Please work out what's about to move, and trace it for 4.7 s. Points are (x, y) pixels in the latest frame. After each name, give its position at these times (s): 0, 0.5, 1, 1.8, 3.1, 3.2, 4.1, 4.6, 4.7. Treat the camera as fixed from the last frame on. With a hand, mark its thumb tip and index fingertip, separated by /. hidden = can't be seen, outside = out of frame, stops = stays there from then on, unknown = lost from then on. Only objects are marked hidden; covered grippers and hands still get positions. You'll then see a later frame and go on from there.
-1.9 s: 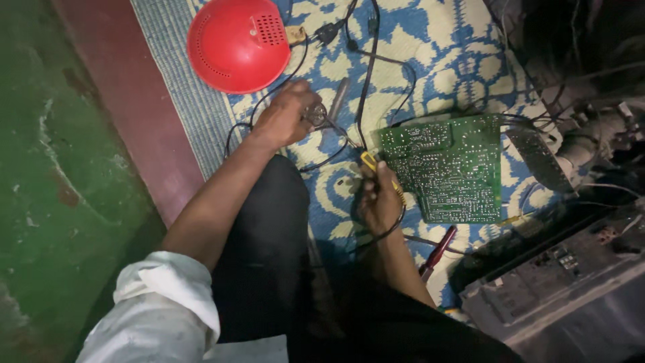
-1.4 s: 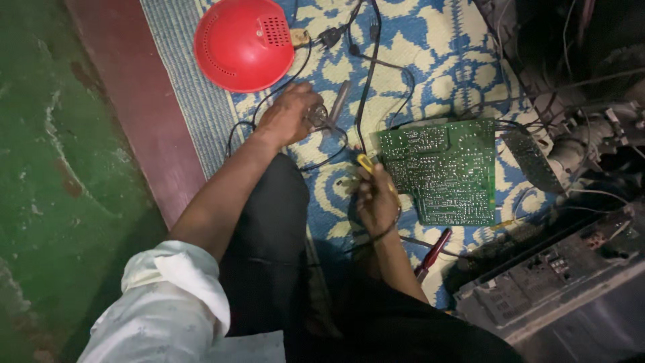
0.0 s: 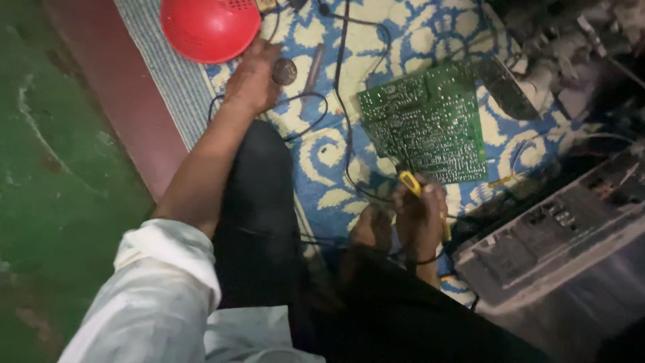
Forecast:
yellow soldering iron: (411, 184) (414, 209) (412, 203) (366, 144) (410, 210) (404, 210) (322, 128) (390, 202) (415, 219)
left hand: (276, 77)/(282, 46) (322, 114)/(337, 114) (323, 110)/(332, 109) (244, 50)/(248, 53) (349, 134)/(359, 125) (347, 137)/(357, 124) (245, 58)/(247, 52) (273, 73)/(273, 74) (318, 122)/(319, 118)
right hand: (429, 190)/(419, 181) (428, 211)/(422, 214) (426, 210)/(417, 204) (369, 144)/(366, 136) (409, 208)/(415, 202) (401, 208)/(407, 201) (312, 128)/(313, 111) (381, 193)/(386, 187) (407, 214)/(414, 207)

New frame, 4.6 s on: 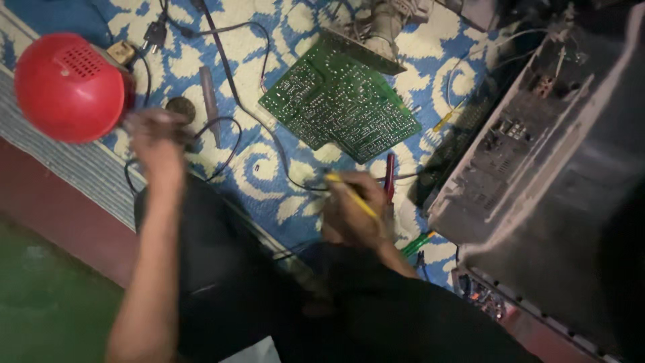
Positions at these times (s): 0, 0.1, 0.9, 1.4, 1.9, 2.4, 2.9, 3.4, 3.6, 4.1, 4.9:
yellow soldering iron: (344, 189) (376, 193) (368, 186) (369, 187) (370, 187) (370, 187) (371, 186) (378, 184) (377, 185) (376, 179) (381, 194)
left hand: (173, 116)/(174, 116) (244, 141)/(244, 136) (302, 141)/(301, 137) (303, 146)/(302, 139) (305, 149)/(302, 140) (304, 146)/(304, 142) (303, 147)/(303, 143) (305, 146)/(304, 143) (305, 146)/(304, 143) (306, 147)/(305, 144) (307, 151)/(303, 144)
right hand: (331, 184)/(334, 176) (367, 192)/(371, 182) (360, 185)/(365, 175) (362, 187)/(366, 177) (364, 187)/(368, 176) (364, 187)/(368, 176) (366, 185)/(370, 174) (372, 180)/(374, 170) (371, 180)/(373, 170) (366, 170)/(368, 161) (375, 190)/(379, 182)

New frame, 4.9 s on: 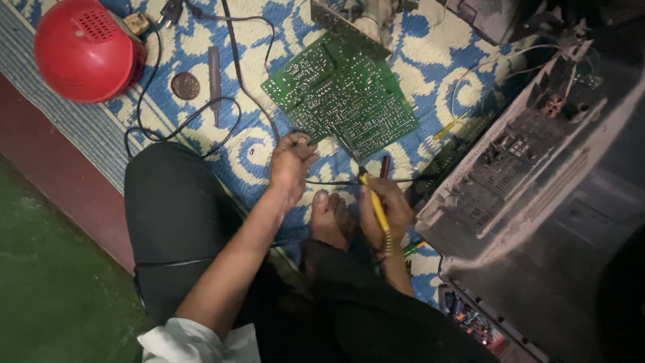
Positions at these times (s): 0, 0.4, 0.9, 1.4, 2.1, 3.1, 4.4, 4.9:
yellow soldering iron: (372, 194) (361, 188) (360, 188) (360, 187) (364, 186) (372, 160) (3, 138) (17, 149)
tiny electronic component: hidden hidden hidden hidden hidden (339, 182) (318, 188) (332, 157)
left hand: (307, 145)/(304, 138) (306, 144)/(302, 137) (304, 142)/(303, 136) (305, 142)/(303, 137) (307, 145)/(304, 137) (319, 173)/(324, 166) (23, 134)/(11, 120) (324, 160)/(328, 152)
right hand: (367, 188)/(371, 181) (353, 182)/(359, 174) (351, 180)/(356, 171) (351, 180)/(355, 170) (356, 176)/(360, 166) (385, 157)/(376, 155) (312, 188)/(300, 178) (340, 162)/(338, 149)

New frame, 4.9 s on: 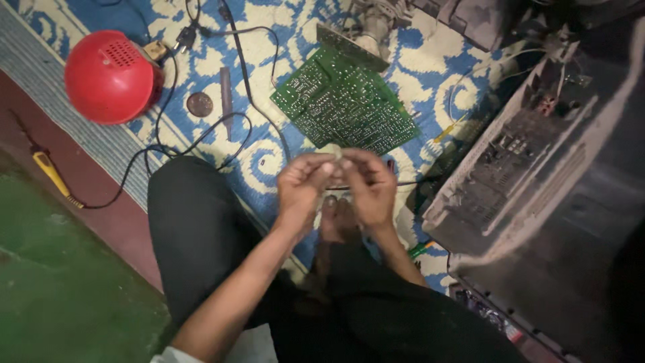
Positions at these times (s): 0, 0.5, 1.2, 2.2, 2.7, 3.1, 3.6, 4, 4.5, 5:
large green and tan circuit board: (346, 104) (346, 104) (346, 104) (346, 104) (346, 106) (346, 105) (324, 136) (324, 149) (340, 134) (338, 125)
tiny electronic component: (338, 163) (349, 163) (342, 181) (348, 189) hidden hidden hidden hidden hidden hidden
left hand: (330, 167)/(333, 159) (342, 165)/(344, 158) (336, 181)/(339, 177) (344, 190)/(345, 186) (297, 65)/(297, 50) (325, 40)/(334, 36) (268, 73)/(279, 80) (291, 72)/(295, 98) (318, 84)/(321, 71) (356, 54)/(369, 41)
right hand: (346, 167)/(343, 156) (359, 169)/(357, 157) (348, 184)/(348, 176) (354, 191)/(350, 182) (392, 155)/(392, 148) (384, 145)/(375, 157) (409, 188)/(379, 192) (383, 199)/(373, 190) (376, 183)/(394, 160) (322, 190)/(324, 186)

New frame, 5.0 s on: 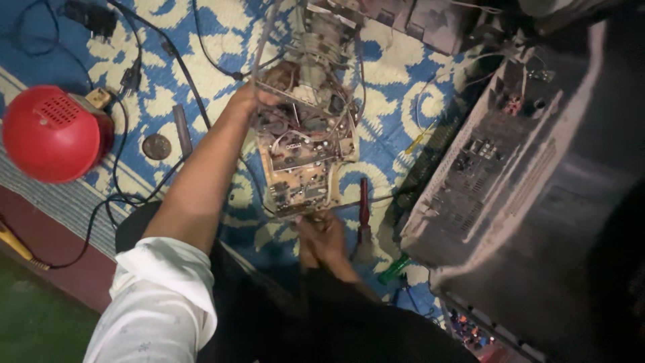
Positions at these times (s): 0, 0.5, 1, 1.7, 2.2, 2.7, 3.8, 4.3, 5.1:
large green and tan circuit board: (304, 149) (291, 156) (287, 154) (283, 153) (280, 149) (280, 149) (286, 158) (300, 156) (306, 156)
left hand: (314, 74)/(326, 58) (223, 101)/(220, 87) (241, 89)/(243, 93) (257, 147)/(237, 152) (261, 144)/(246, 142) (264, 153)/(249, 133) (261, 169)/(249, 136) (274, 168)/(263, 137) (277, 172)/(264, 138)
right hand: (300, 213)/(301, 207) (307, 206)/(299, 212) (300, 207)/(287, 213) (303, 216)/(300, 209) (510, 139)/(525, 135) (631, 120)/outside (393, 145)/(391, 139) (363, 161)/(361, 156) (374, 178)/(366, 177)

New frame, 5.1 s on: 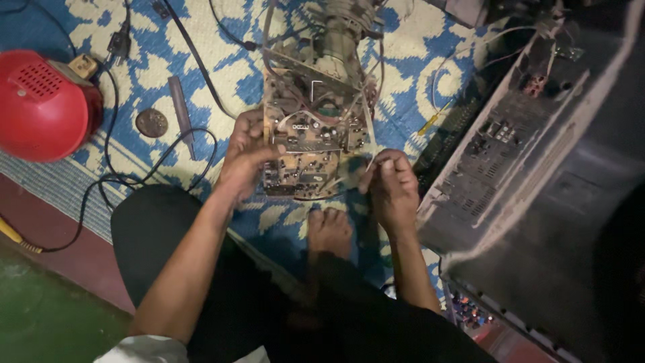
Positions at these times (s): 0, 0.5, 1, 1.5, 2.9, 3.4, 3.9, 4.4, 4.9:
large green and tan circuit board: (313, 136) (312, 135) (306, 133) (311, 131) (300, 132) (302, 132) (307, 130) (313, 130) (316, 129)
left hand: (282, 153)/(269, 116) (281, 154)/(269, 116) (277, 149)/(266, 115) (280, 143)/(268, 110) (265, 136)/(258, 111) (301, 151)/(263, 112) (311, 147)/(269, 115) stops
right hand: (387, 161)/(377, 160) (372, 147)/(367, 145) (363, 171)/(359, 159) (365, 167)/(361, 157) (312, 176)/(308, 172) (316, 182)/(311, 174) (345, 177)/(341, 166) (359, 172)/(353, 164) (350, 164)/(347, 159)

